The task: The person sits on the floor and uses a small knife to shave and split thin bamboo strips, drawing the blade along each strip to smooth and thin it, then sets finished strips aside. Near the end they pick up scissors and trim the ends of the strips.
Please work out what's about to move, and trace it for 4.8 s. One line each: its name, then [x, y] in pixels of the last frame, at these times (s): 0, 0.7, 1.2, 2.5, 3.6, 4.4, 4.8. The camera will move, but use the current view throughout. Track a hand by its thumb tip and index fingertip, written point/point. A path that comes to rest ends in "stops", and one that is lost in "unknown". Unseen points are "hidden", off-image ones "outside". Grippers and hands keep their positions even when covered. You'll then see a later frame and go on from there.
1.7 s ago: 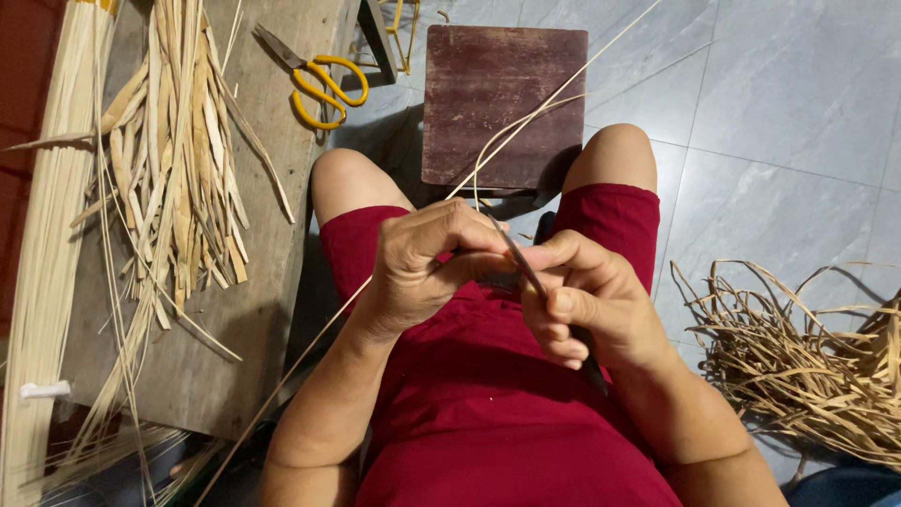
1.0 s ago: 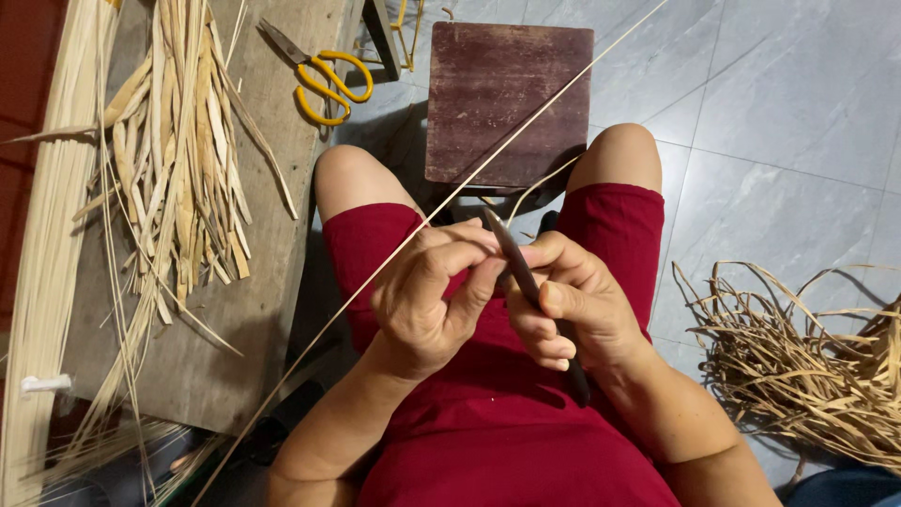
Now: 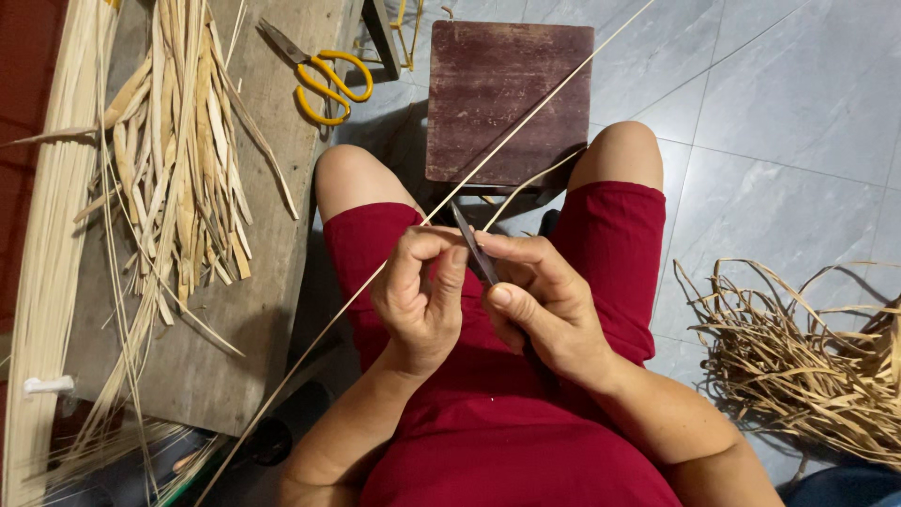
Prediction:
small knife with black handle: [491, 279] [494, 257] [476, 274] [495, 237] [493, 239] [515, 243] [533, 225]
thin bamboo strip: [500, 214] [504, 212] [489, 209] [489, 211] [488, 215] [461, 226] [491, 234]
left hand: [462, 244]/[454, 249] [469, 248]/[448, 230] [443, 261]/[428, 255] [471, 245]/[477, 244] [467, 241]/[474, 246] [426, 274]/[449, 277] [470, 269]/[484, 260]
right hand: [500, 292]/[483, 238] [490, 275]/[497, 227] [475, 291]/[472, 237] [490, 249]/[482, 205] [486, 250]/[482, 208] [511, 246]/[496, 231] [514, 216]/[497, 213]

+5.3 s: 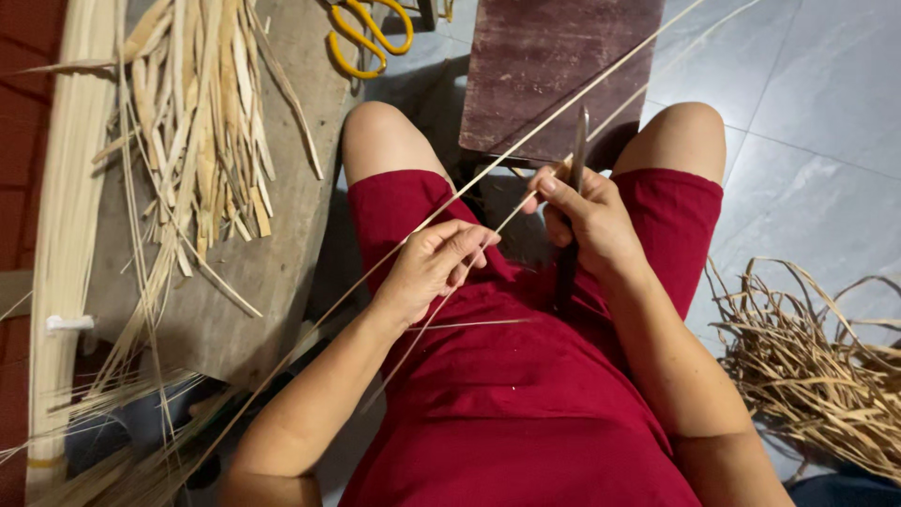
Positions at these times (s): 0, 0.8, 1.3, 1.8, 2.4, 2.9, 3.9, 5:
small knife with black handle: [573, 197] [539, 249] [538, 244] [534, 255] [529, 253] [537, 239] [559, 221] [560, 213]
thin bamboo strip: [512, 214] [524, 206] [546, 200] [553, 211] [544, 219] [547, 221] [534, 235] [522, 238]
left hand: [476, 237]/[492, 247] [470, 252]/[481, 229] [510, 234]/[514, 228] [510, 255]/[514, 245] [495, 277]/[499, 259] [477, 288]/[486, 270] [477, 284]/[479, 282] [450, 307]/[451, 303]
right hand: [548, 179]/[538, 188] [527, 249]/[511, 199] [531, 251]/[523, 212] [531, 264]/[526, 238] [530, 259]/[528, 238] [544, 243]/[545, 228] [552, 225]/[553, 215] [561, 210]/[563, 197]

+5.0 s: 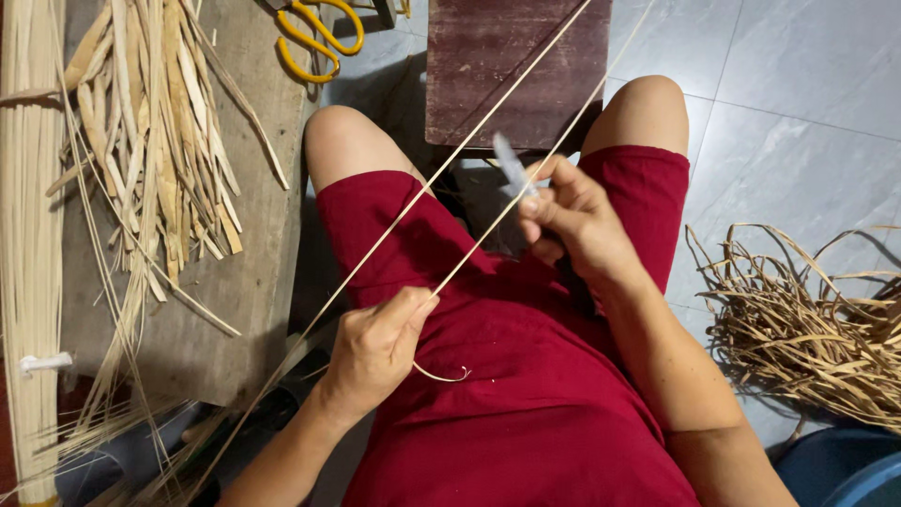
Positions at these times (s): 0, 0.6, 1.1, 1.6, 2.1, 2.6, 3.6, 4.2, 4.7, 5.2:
small knife with black handle: [529, 200] [506, 207] [527, 198] [526, 188] [498, 202] [579, 155] [616, 137] [505, 197] [516, 181] [533, 180]
thin bamboo strip: [493, 228] [488, 221] [489, 220] [484, 221] [474, 220] [498, 221] [501, 196] [490, 196] [477, 219] [485, 226]
left hand: [428, 305]/[429, 301] [466, 256]/[472, 218] [440, 281]/[442, 269] [418, 302]/[426, 264] [447, 253]/[452, 247] [423, 314]/[437, 284] [380, 308]/[398, 299] [471, 222]/[481, 221] [427, 281]/[438, 286] [436, 292]/[454, 277]
right hand: [530, 197]/[530, 183] [503, 214]/[505, 197] [518, 197]/[520, 182] [520, 189]/[526, 176] [498, 204]/[497, 193] [569, 145]/[573, 142] [605, 108]/[605, 104] [496, 204]/[491, 185] [514, 190]/[512, 174] [527, 180]/[529, 166]

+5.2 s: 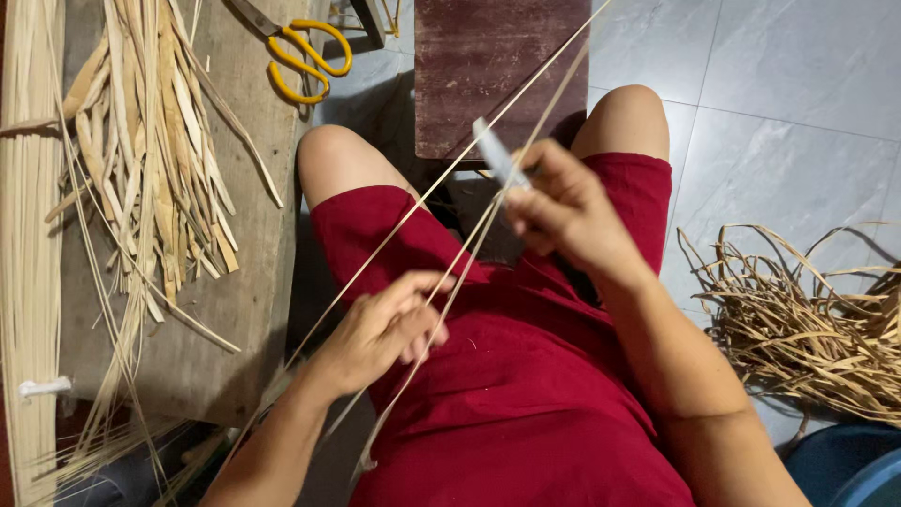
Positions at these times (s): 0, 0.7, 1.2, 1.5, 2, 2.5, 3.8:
small knife with black handle: [521, 190] [558, 164] [534, 169] [582, 147] [575, 187] [524, 201] [588, 168]
thin bamboo strip: [476, 237] [482, 218] [479, 215] [487, 209] [447, 186] [464, 209] [474, 239]
left hand: [430, 303]/[447, 288] [406, 307]/[414, 300] [422, 282]/[435, 272] [398, 298]/[409, 296] [408, 255]/[419, 248] [437, 228]/[442, 227] [202, 20]/[232, 45]
right hand: [514, 190]/[517, 176] [550, 151]/[550, 141] [522, 167]/[523, 153] [575, 128]/[574, 126] [563, 141]/[546, 128] [496, 179]/[487, 182] [572, 134]/[570, 142]

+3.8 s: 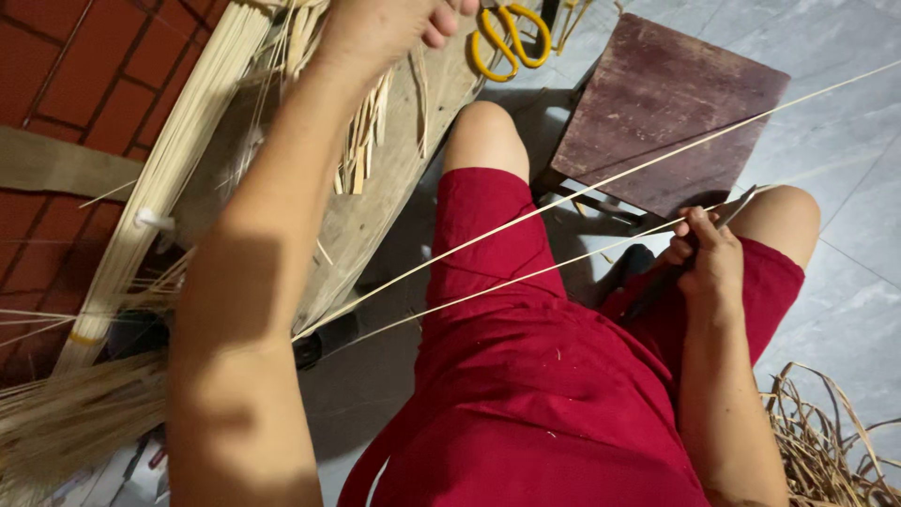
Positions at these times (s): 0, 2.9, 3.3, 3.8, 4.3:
small knife with black handle: [697, 246] [743, 252] [733, 253] [652, 253] [665, 223]
thin bamboo strip: [563, 263] [553, 168] [553, 168] [542, 187] [551, 199]
right hand: [696, 209]/[691, 215] [774, 201]/[754, 195] [754, 206]/[738, 196] [641, 207]/[612, 206] [690, 165]/[670, 151]

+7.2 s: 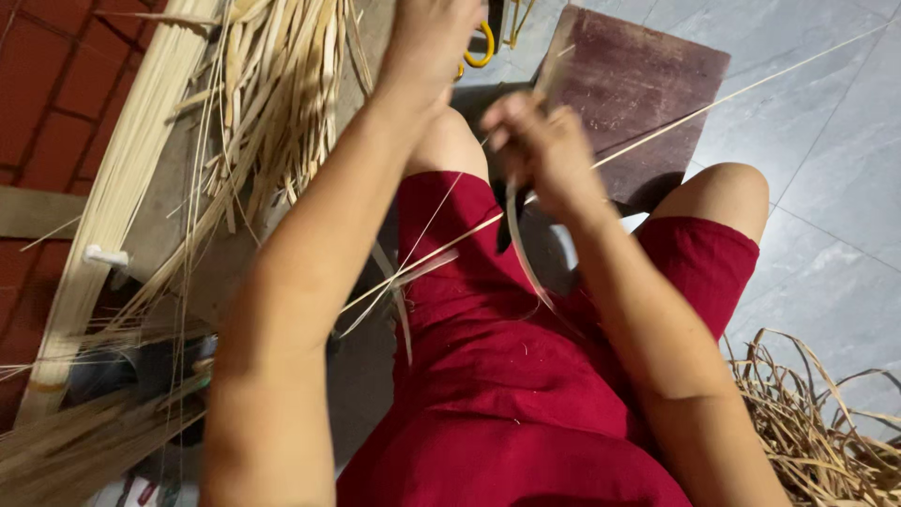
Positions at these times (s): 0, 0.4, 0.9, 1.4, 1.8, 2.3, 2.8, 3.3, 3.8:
small knife with black handle: [528, 148] [646, 107] [699, 121] [726, 154] [715, 166] [703, 172] [677, 175] [614, 168] [710, 172]
thin bamboo strip: [472, 162] [538, 126] [597, 102] [615, 114] [619, 136] [603, 153] [568, 149] [545, 175] [541, 184]
right hand: [513, 108]/[494, 130] [661, 43]/[640, 61] [730, 58]/[711, 71] [764, 100]/[742, 110] [757, 113]/[732, 121] [748, 122]/[721, 130] [706, 122]/[679, 116] [624, 119]/[606, 128] [749, 115]/[729, 121]

